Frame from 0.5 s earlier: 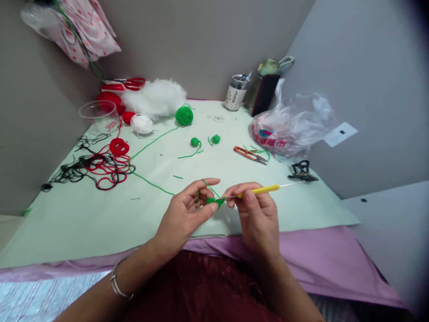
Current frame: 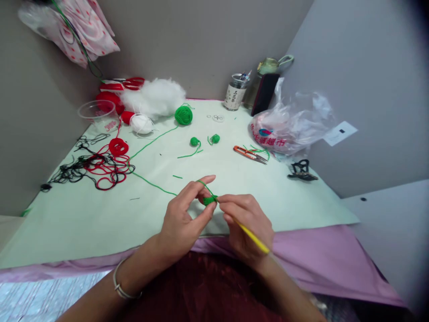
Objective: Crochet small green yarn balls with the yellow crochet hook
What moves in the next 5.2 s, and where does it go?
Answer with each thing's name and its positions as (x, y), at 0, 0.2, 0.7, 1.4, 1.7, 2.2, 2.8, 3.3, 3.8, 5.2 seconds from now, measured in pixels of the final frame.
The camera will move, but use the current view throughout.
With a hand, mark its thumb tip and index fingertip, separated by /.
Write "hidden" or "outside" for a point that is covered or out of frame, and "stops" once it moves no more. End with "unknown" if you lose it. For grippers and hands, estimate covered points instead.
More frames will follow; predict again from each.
yellow crochet hook: (253, 238) (245, 243) (262, 200) (258, 189) (259, 187) (270, 214) (265, 194) (254, 187) (262, 198) (255, 187)
small green crochet piece: (210, 200) (216, 210) (216, 202) (216, 200) (213, 200) (211, 200) (210, 196) (213, 202) (208, 201) (214, 205)
left hand: (216, 202)/(217, 180) (218, 199)/(220, 179) (223, 201)/(222, 176) (220, 200)/(222, 182) (218, 199)/(219, 182) (218, 197)/(218, 179) (214, 192)/(219, 181) (219, 204)/(218, 184) (210, 203)/(217, 186) (222, 206)/(224, 184)
right hand: (225, 213)/(214, 206) (224, 212)/(214, 204) (239, 193)/(229, 195) (245, 187)/(235, 191) (246, 186)/(233, 192) (235, 203)/(225, 198) (243, 192)/(230, 192) (241, 186)/(231, 192) (238, 196)/(226, 199) (242, 188)/(232, 195)

